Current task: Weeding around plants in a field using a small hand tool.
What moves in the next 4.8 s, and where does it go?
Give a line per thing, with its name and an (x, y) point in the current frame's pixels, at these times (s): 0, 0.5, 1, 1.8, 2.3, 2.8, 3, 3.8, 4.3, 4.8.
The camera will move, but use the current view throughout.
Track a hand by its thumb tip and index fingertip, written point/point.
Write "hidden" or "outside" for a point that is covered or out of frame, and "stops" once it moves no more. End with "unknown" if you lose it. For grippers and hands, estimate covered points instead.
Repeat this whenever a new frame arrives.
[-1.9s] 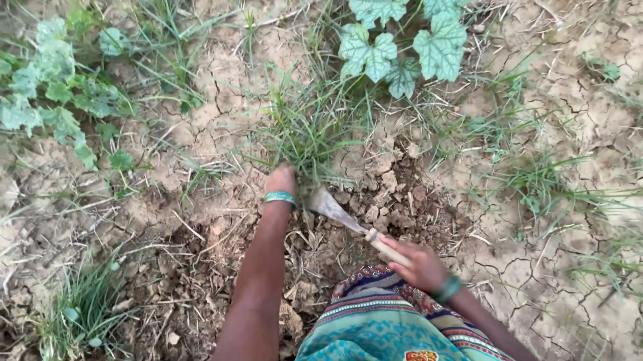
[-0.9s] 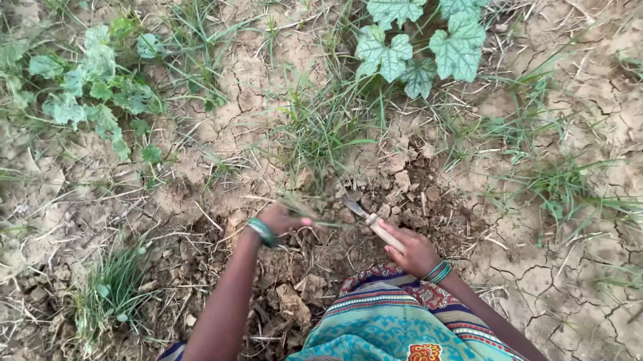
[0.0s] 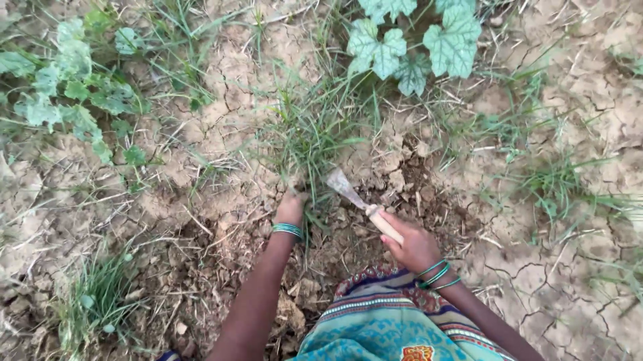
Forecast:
small hand hoe with wooden handle: (367, 208) (407, 242) (344, 201) (392, 229) (355, 217) (355, 208) (348, 213) (339, 215) (354, 218) (388, 212)
bunch of grass weeds: (304, 196) (268, 198) (282, 167) (283, 169) (291, 192) (280, 192) (271, 208) (264, 208) (229, 192) (196, 172)
left hand: (305, 195)/(305, 189) (280, 200)/(271, 205) (276, 169)/(279, 165) (279, 170)/(286, 163) (284, 181)/(286, 184) (268, 197)/(270, 193) (260, 213)/(262, 201) (251, 215)/(251, 210) (216, 202)/(219, 193) (193, 191)/(193, 180)
right hand: (383, 237)/(382, 208) (444, 282)/(430, 242) (364, 220)/(354, 196) (414, 265)/(399, 225) (372, 244)/(365, 215) (371, 235)/(366, 207) (363, 244)/(356, 223) (350, 243)/(341, 227) (376, 248)/(366, 213) (429, 233)/(405, 203)

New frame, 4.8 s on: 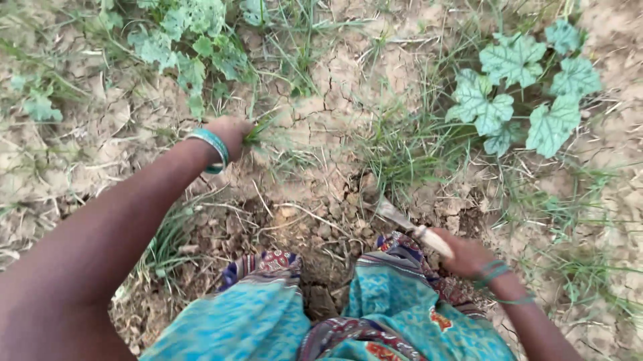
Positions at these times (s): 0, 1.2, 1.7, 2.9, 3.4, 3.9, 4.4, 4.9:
small hand hoe with wooden handle: (414, 230) (313, 202) (318, 202) (338, 224) (326, 213) (327, 216) (332, 209) (337, 216)
bunch of grass weeds: (256, 133) (251, 148) (224, 127) (291, 150) (305, 159) (306, 165) (309, 167) (301, 166)
left hand: (247, 149)/(250, 139) (250, 141)/(249, 140) (230, 146)/(233, 142) (282, 152)/(283, 143) (290, 161)/(291, 157) (292, 163)/(302, 157) (298, 164)/(305, 153) (307, 165)/(303, 160)
right hand: (448, 261)/(432, 227) (330, 232)/(328, 205) (332, 233)/(331, 205) (358, 263)/(358, 228) (338, 236)/(343, 209) (344, 253)/(345, 219) (343, 239)/(350, 213) (350, 258)/(354, 223)

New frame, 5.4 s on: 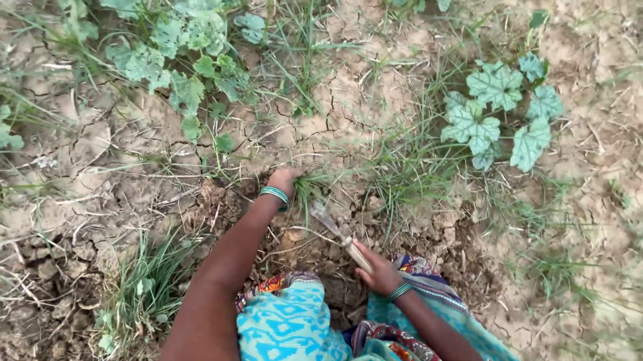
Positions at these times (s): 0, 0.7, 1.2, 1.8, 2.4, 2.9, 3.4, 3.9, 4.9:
small hand hoe with wooden handle: (343, 238) (346, 240) (386, 214) (305, 197) (341, 202) (307, 197) (315, 201) (261, 197) (266, 209)
bunch of grass weeds: (305, 185) (317, 211) (227, 163) (270, 159) (249, 153) (255, 156) (275, 172) (186, 146) (230, 154)
left hand: (299, 180)/(303, 174) (305, 207)/(312, 204) (234, 166)/(231, 157) (250, 157)/(258, 148) (255, 158)/(249, 153) (255, 150)/(260, 148) (265, 165)/(267, 156) (186, 157)/(182, 151) (217, 154)/(219, 149)
right hand: (355, 270)/(356, 239) (359, 273)/(359, 239) (407, 249)/(404, 217) (325, 225)/(319, 193) (365, 238)/(355, 201) (327, 236)/(326, 203) (340, 232)/(337, 198) (293, 223)/(289, 187) (290, 236)/(288, 202)

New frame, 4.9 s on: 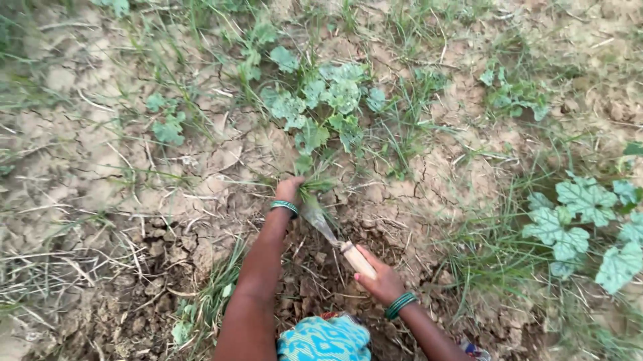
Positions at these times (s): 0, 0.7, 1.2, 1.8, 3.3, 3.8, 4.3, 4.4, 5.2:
small hand hoe with wooden handle: (339, 244) (382, 219) (326, 227) (335, 231) (300, 219) (307, 221) stops
bunch of grass weeds: (311, 189) (225, 180) (273, 188) (262, 181) (246, 181) (249, 186) (273, 186) (275, 187) (121, 181)
left hand: (301, 185)/(304, 182) (230, 185)/(227, 181) (255, 191)/(258, 186) (262, 185)/(255, 179) (254, 188)/(247, 186) (240, 175)/(251, 176) (253, 185)/(257, 182) (255, 183)/(259, 182) (155, 180)/(161, 182)
right hand: (355, 276)/(359, 243) (391, 264)/(397, 231) (344, 267)/(340, 235) (355, 279)/(349, 245) (324, 262)/(323, 234) (326, 257)/(321, 224) (323, 261)/(318, 227) stops

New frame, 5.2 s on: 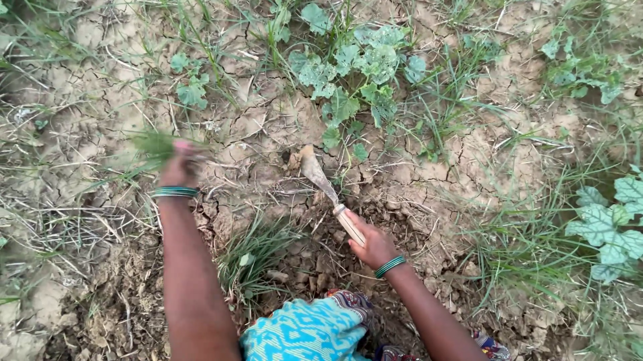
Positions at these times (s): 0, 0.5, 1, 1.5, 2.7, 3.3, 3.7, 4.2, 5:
small hand hoe with wooden handle: (336, 203) (333, 204) (483, 226) (417, 181) (425, 175) outside (598, 342) (510, 301) (514, 288)
bunch of grass weeds: (159, 147) (201, 143) (298, 147) (386, 130) (381, 115) (448, 130) (444, 191) (457, 219) (446, 209)
left hand: (190, 148)/(195, 150) (226, 143)/(223, 151) (312, 156)/(305, 151) (368, 135)/(378, 128) (380, 127)/(378, 116) (428, 129)/(437, 119) (440, 210)/(430, 197) (446, 226)/(444, 217) (446, 227)/(434, 213)
right hand: (349, 243)/(349, 210) (348, 244)/(347, 209) (486, 274)/(507, 247) (421, 215)/(433, 190) (431, 213)/(443, 182) outside outside/(609, 355) (506, 343)/(515, 307) (513, 317)/(522, 296)

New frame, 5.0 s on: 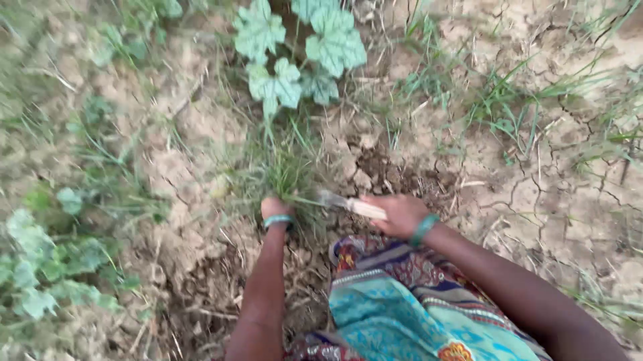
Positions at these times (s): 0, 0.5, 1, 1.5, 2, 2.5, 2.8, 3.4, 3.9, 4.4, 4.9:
small hand hoe with wooden handle: (350, 204) (359, 207) (370, 205) (417, 187) (330, 222) (413, 234) (341, 220) (331, 213) (328, 214) (354, 223) (406, 235)
bunch of grass weeds: (281, 183) (250, 191) (214, 189) (222, 190) (291, 197) (263, 185) (260, 197) (206, 236) (224, 206) (228, 210) (250, 205)
left hand: (297, 192)/(281, 193) (268, 197)/(261, 193) (229, 202)/(222, 197) (230, 201)/(228, 203) (273, 208)/(279, 198) (269, 203)/(265, 203) (271, 206)/(267, 206) (212, 230)/(226, 238) (224, 235)/(215, 228) (251, 220)/(244, 214) (263, 220)/(253, 215)
right hand: (371, 225)/(361, 198) (381, 230)/(372, 201) (399, 226)/(389, 197) (441, 230)/(439, 197) (354, 247)/(340, 215) (454, 283)/(422, 236) (355, 234)/(349, 210) (355, 239)/(335, 209) (353, 239)/(334, 210) (379, 251)/(365, 221) (435, 272)/(419, 238)

